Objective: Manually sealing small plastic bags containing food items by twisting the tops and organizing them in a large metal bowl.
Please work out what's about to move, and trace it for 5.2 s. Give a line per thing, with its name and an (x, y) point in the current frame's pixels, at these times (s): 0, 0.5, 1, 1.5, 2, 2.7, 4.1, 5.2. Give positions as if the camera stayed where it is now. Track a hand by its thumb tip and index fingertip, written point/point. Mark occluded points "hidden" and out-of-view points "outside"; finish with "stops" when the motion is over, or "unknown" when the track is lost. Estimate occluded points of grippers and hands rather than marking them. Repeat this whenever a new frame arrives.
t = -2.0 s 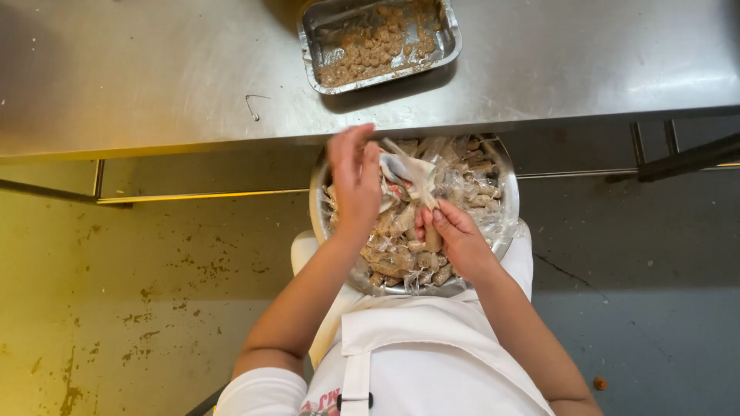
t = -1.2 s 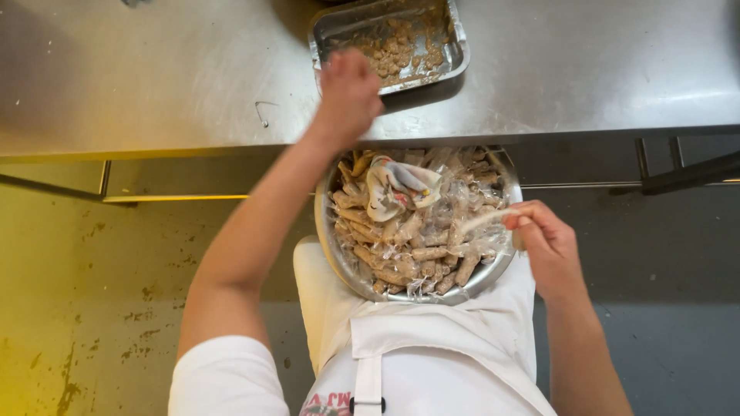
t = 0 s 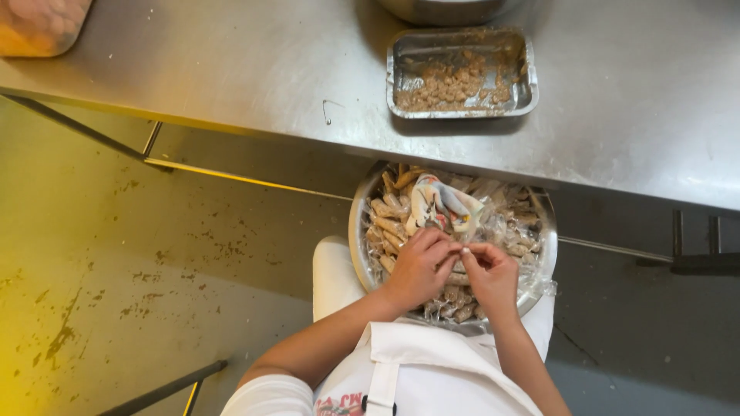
patterned white cloth: (442, 206) (442, 206) (442, 206) (454, 230) (445, 229) (453, 247) (452, 216) (452, 216)
small plastic bag of filling: (458, 263) (453, 275) (473, 266) (467, 272) (455, 271) (451, 286) hidden hidden
small plastic bag of filling: hidden hidden hidden hidden hidden hidden (485, 272) (453, 272)
left hand: (458, 255)/(461, 251) (448, 271)/(449, 265) (474, 257)/(475, 254) (477, 260)/(473, 245) (459, 252)/(454, 246) (468, 246)/(466, 260) (501, 241)/(512, 243) (342, 153)/(332, 118)
right hand: (464, 253)/(463, 248) (457, 268)/(466, 264) (467, 265)/(464, 260) (478, 248)/(471, 257) (461, 252)/(451, 256) (448, 274)/(439, 278) (484, 264)/(483, 251) (464, 279)/(462, 292)

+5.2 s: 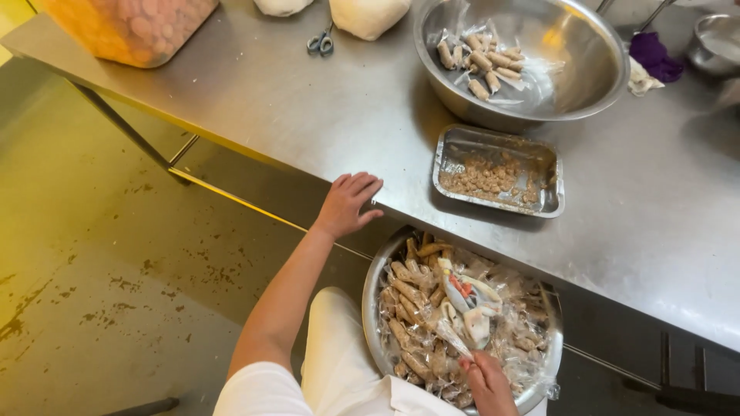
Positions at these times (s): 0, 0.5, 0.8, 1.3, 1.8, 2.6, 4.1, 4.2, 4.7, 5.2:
small plastic bag of filling: (461, 352) (489, 331) (499, 341) (506, 352) (484, 358) (476, 357) (457, 339) (460, 341) (462, 349) (464, 353)
left hand: (382, 214)/(382, 182) (476, 297)/(485, 294) (504, 322)/(514, 327) (397, 172)/(394, 168) (496, 317)/(493, 319) (475, 355)/(479, 349) (461, 318)/(457, 329) (474, 333)/(478, 332) (470, 341)/(475, 340) (466, 349)/(469, 343)
right hand: (471, 363)/(467, 376) (517, 327)/(509, 327) (523, 324)/(515, 324) (534, 332)/(525, 338) (495, 348)/(480, 341) (476, 359)/(467, 357) (473, 333)/(469, 332) (464, 340)/(462, 334) (474, 345)/(475, 335) (468, 349)/(480, 346)

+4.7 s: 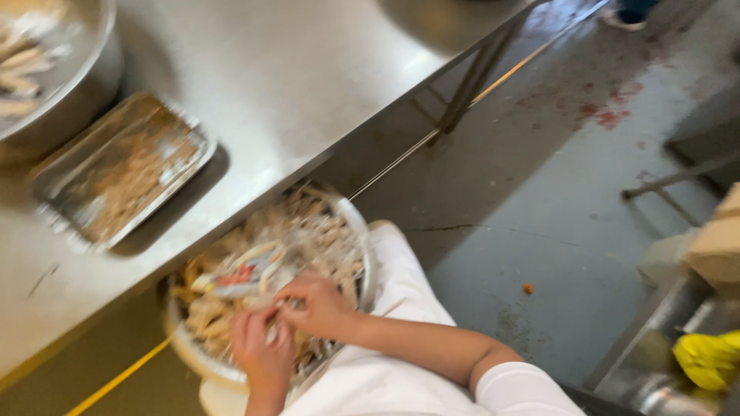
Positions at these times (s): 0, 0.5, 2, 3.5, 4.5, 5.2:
patterned white cloth: (245, 273) (245, 273) (185, 306) (209, 274) stops
small plastic bag of filling: (277, 324) (293, 313) (280, 325) hidden hidden hidden
small plastic bag of filling: hidden hidden hidden (306, 294) (312, 250) (250, 306)
left hand: (274, 312)/(275, 308) (284, 314)/(281, 308) (148, 313)/(152, 316) (219, 269)/(209, 250) (146, 245)/(129, 211) (236, 280)/(249, 285)
right hand: (283, 307)/(275, 301) (296, 302)/(300, 289) (288, 325)/(287, 330) (296, 278)/(296, 290) (310, 249)/(307, 258) (244, 287)/(244, 286)

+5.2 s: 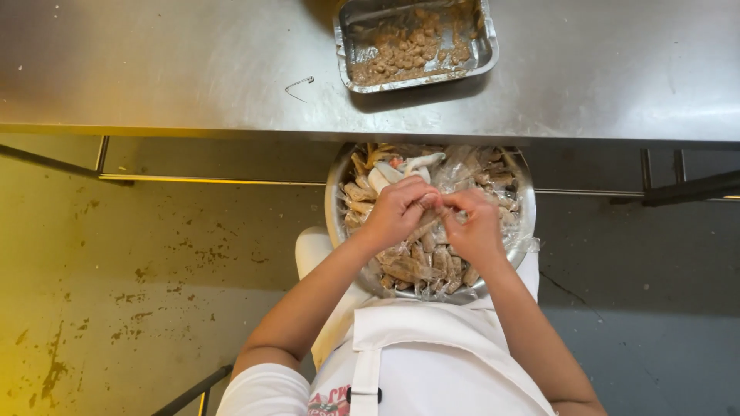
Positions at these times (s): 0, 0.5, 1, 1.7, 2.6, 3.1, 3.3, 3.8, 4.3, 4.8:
patterned white cloth: (400, 170) (400, 170) (400, 170) (400, 170) (400, 170) (400, 170) (400, 170) (451, 208) (439, 205) (465, 226)
small plastic bag of filling: (427, 223) (441, 209) (438, 209) (456, 218) (438, 235) (433, 248) (438, 245) (449, 239) (449, 222) hidden
open metal safety pin: (297, 89) (307, 101) (305, 86) (302, 64) stops
left hand: (437, 196)/(442, 207) (320, 138)/(309, 107) (418, 190)/(427, 191) (307, 76)/(312, 42) (436, 237)/(434, 234) (428, 243)/(428, 238) (439, 232)/(437, 231) (443, 227)/(450, 197) (426, 181)/(424, 157) (411, 33)/(415, 24)
right hand: (431, 204)/(433, 204) (466, 198)/(463, 197) (456, 199)/(455, 199) (480, 217)/(478, 215) (442, 229)/(443, 221) (431, 241)/(434, 235) (443, 238)/(436, 229) (454, 218)/(449, 220) (462, 212)/(456, 207) (482, 249)/(490, 256)

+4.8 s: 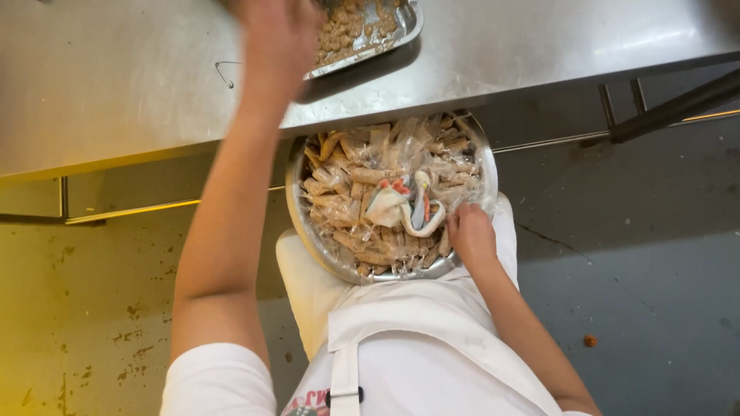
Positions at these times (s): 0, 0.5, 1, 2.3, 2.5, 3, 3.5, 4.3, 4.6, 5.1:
patterned white cloth: (405, 205) (405, 205) (405, 205) (405, 205) (405, 205) (405, 205) (405, 205) (438, 187) (390, 214) (347, 211)
small plastic bag of filling: (446, 237) (417, 224) (423, 218) (395, 207) (387, 203) (402, 217) (406, 223) (431, 221) (396, 238) (413, 208)
left hand: (311, 8)/outside (424, 165)/(433, 170) (415, 202)/(431, 182) (398, 205)/(413, 208) (373, 178)/(387, 190) (395, 209)/(396, 205) (401, 222)/(401, 211) (422, 214)/(419, 191) (387, 217)/(385, 211) (408, 225)/(413, 184)
right hand: (450, 217)/(459, 222) (427, 197)/(422, 195) (420, 203)/(412, 204) (396, 173)/(394, 177) (406, 179)/(403, 183) (405, 208)/(403, 203) (406, 215)/(414, 205) (432, 210)/(429, 211) (395, 229)/(390, 232) (426, 172)/(417, 181)

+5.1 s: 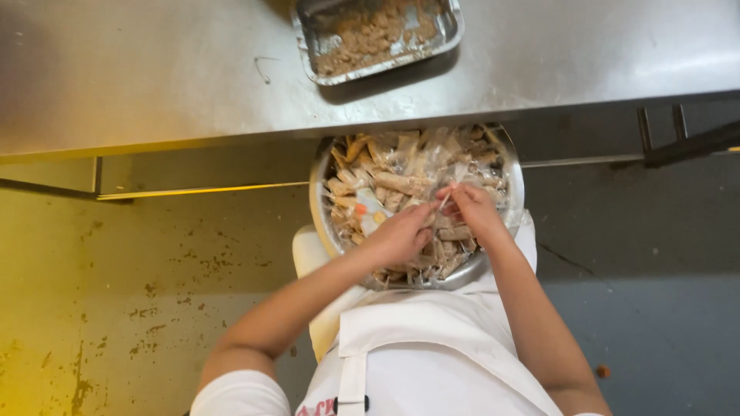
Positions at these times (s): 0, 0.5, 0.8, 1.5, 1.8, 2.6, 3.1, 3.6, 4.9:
patterned white cloth: (371, 214) (411, 208) (411, 218) (400, 207) stops
small plastic bag of filling: (436, 216) (443, 198) (510, 212) (478, 224) hidden hidden hidden hidden hidden
small plastic bag of filling: hidden hidden hidden hidden hidden (470, 232) (475, 206) (445, 244) (436, 192)
left hand: (431, 233)/(439, 193) (415, 203)/(416, 200) (411, 212)/(422, 209) (472, 228)/(487, 211) unknown
right hand: (453, 181)/(442, 189) (441, 186)/(439, 180) (460, 195)/(458, 189) (497, 212)/(486, 195) (443, 202)/(439, 206) (509, 236)/(518, 224) (475, 203)/(465, 202) (448, 224)/(440, 229) (443, 195)/(444, 200)

